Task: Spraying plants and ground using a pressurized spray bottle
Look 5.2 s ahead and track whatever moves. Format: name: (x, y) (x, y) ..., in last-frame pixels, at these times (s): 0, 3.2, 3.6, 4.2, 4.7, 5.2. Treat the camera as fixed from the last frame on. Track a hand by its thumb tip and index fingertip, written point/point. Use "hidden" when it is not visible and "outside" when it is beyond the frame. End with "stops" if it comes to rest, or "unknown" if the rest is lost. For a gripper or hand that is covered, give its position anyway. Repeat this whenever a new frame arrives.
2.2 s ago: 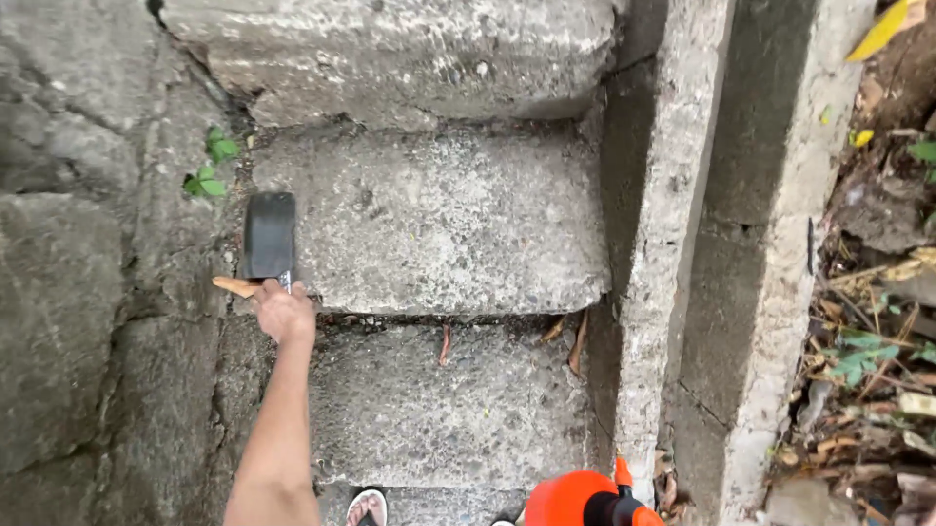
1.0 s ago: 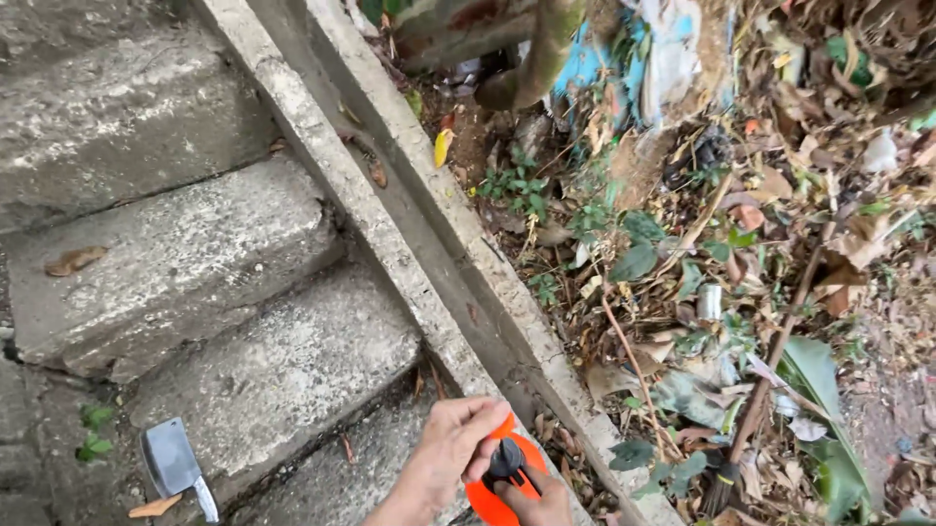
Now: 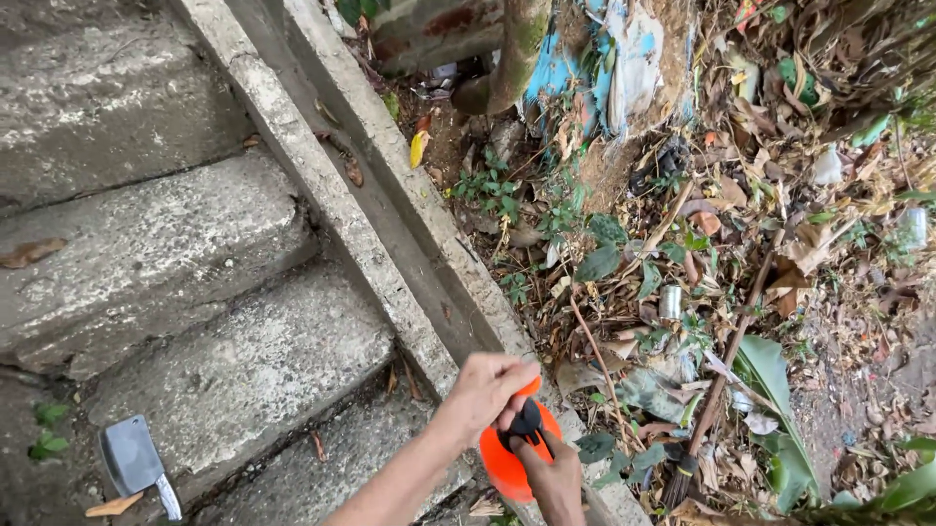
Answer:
orange pump spray bottle: (519, 441) (562, 337) (562, 335) (548, 340) stops
right hand: (517, 441)/(526, 458) (606, 313)/(590, 337) (609, 310)/(597, 334) stops

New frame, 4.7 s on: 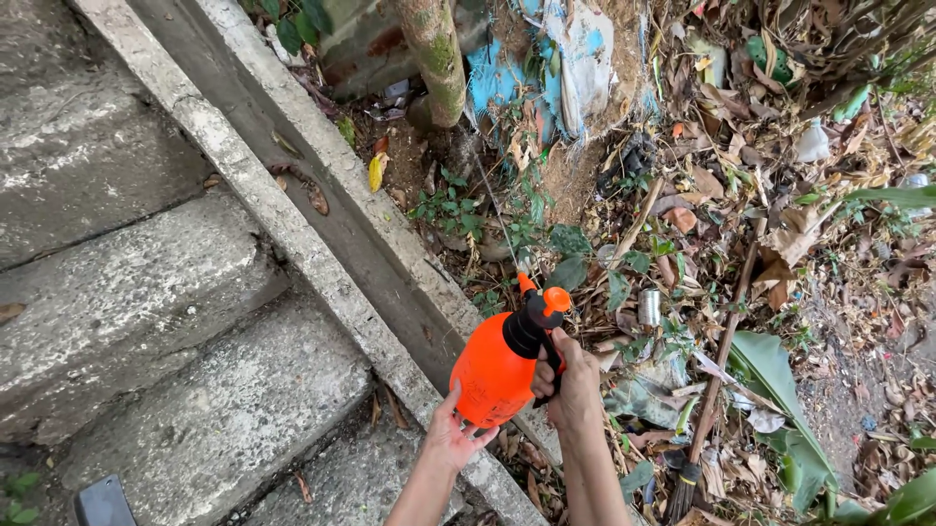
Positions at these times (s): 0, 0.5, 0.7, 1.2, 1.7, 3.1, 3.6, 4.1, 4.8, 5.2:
orange pump spray bottle: (500, 361) (497, 360) (492, 365) (469, 371) (450, 369) (377, 348) (365, 351) (357, 349) (355, 350) (367, 349)
left hand: (461, 385)/(464, 393) (457, 382)/(454, 393) (454, 387)/(449, 397) (428, 392)/(429, 406) (409, 389)/(412, 403) (343, 360)/(362, 373) (331, 362)/(354, 376) (322, 360)/(343, 374) (323, 364)/(345, 377) (332, 361)/(357, 374)
right hand: (557, 329)/(542, 355) (555, 327)/(540, 353) (549, 332)/(535, 355) (521, 335)/(511, 359) (502, 334)/(489, 358) (414, 323)/(398, 344) (399, 324)/(384, 346) (394, 325)/(378, 347) (392, 321)/(378, 346) (400, 318)/(387, 343)

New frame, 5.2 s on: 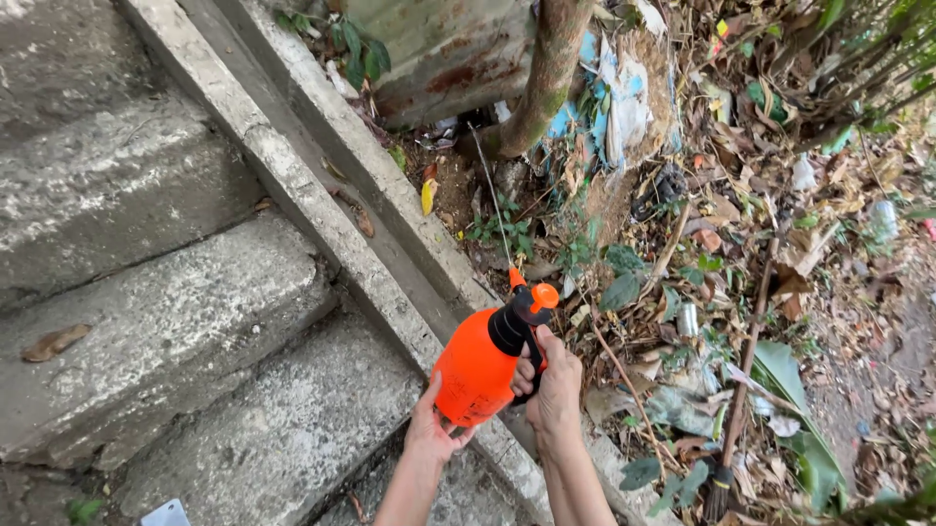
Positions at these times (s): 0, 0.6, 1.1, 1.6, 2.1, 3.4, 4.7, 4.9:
orange pump spray bottle: (484, 359) (499, 355) (500, 348) (498, 351) (496, 348) (494, 342) stops
left hand: (439, 372)/(449, 385) (456, 369)/(461, 386) (459, 362)/(461, 380) (453, 361)/(451, 378) (451, 360)/(447, 377) (456, 373)/(462, 379) stops
right hand: (541, 327)/(526, 352) (559, 321)/(545, 345) (562, 316)/(545, 341) (561, 322)/(545, 346) (558, 319)/(542, 341) (570, 309)/(552, 332) stops

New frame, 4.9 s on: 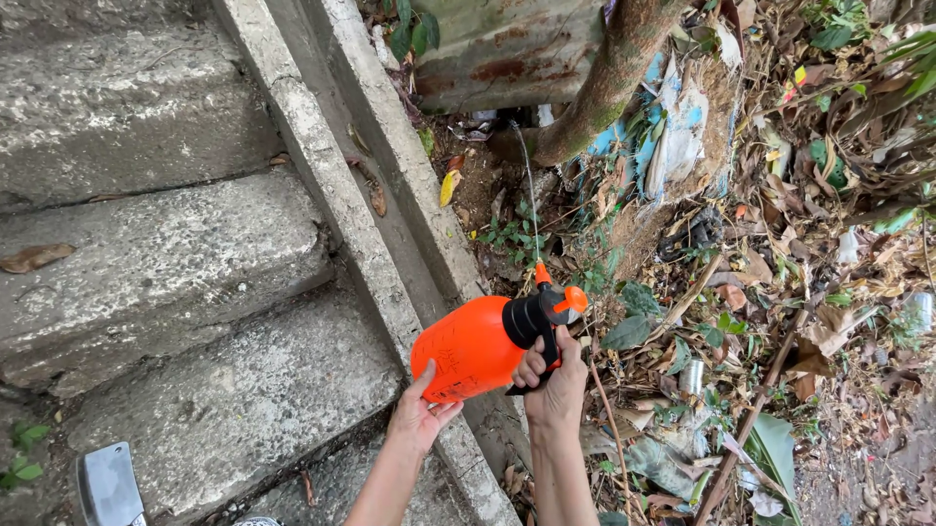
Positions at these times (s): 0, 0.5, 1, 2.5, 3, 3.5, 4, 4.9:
orange pump spray bottle: (477, 346) (478, 347) (476, 344) (459, 354) (484, 369) (498, 365) stops
left hand: (432, 365)/(430, 376) (432, 362)/(433, 373) (433, 364)/(432, 373) (414, 372)/(414, 378) (445, 385)/(442, 393) stops
right hand: (562, 328)/(542, 348) (559, 324)/(539, 344) (554, 328)/(534, 346) (530, 328)/(511, 344) (555, 345)/(536, 360) (579, 354)/(557, 369) (575, 354)/(553, 369) (572, 360)/(551, 376)

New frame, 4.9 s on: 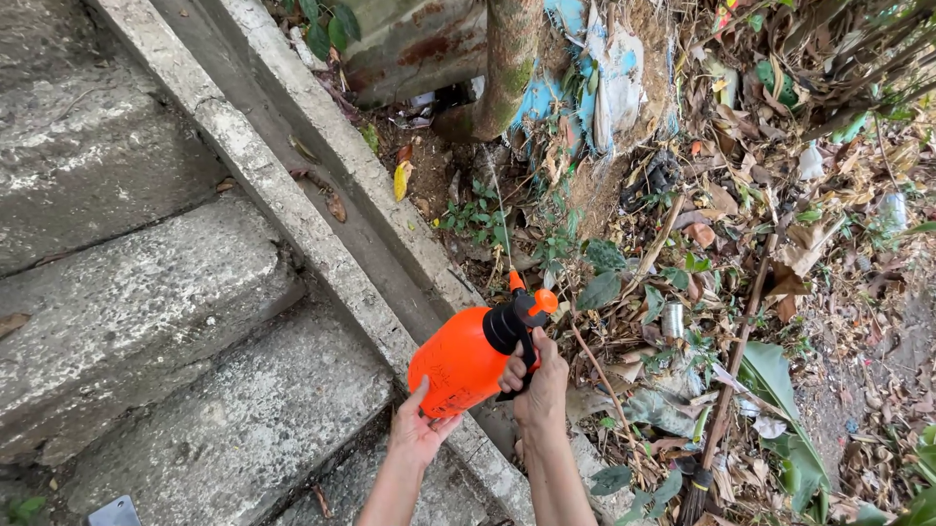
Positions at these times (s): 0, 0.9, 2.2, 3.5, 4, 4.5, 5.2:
orange pump spray bottle: (467, 357) (439, 335) (442, 324) (439, 323) (442, 321) stops
left hand: (426, 381)/(425, 390) (397, 363)/(399, 370) (402, 343)/(411, 355) (400, 349)/(406, 357) (403, 347)/(404, 358) (403, 339)/(414, 346) (401, 337)/(414, 347)
right hand: (536, 332)/(520, 352) (508, 307)/(489, 332) (509, 294)/(493, 319) (510, 292)/(492, 315) stops

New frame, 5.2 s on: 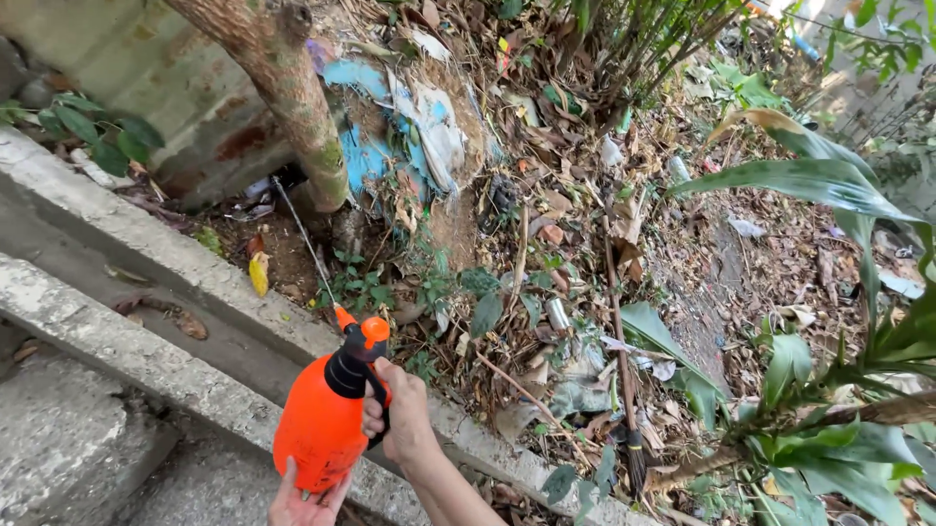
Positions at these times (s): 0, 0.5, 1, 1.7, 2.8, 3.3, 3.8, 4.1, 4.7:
orange pump spray bottle: (326, 413) (330, 415) (328, 414) (326, 416) (394, 469) outside (461, 516) (448, 517) (541, 523)
left hand: (288, 455)/(310, 458) (292, 454)/(311, 458) (289, 454)/(315, 460) (291, 462)/(308, 467) (329, 475)/(329, 465) (420, 476)/(433, 484) (453, 475)/(446, 502) (442, 468)/(448, 494) (527, 482)/(535, 506)
right hand: (379, 360)/(368, 392) (384, 360)/(374, 391) (381, 361)/(372, 392) (386, 359)/(376, 390) (393, 474)/(395, 467) outside outside/(430, 519) outside/(448, 516) outside

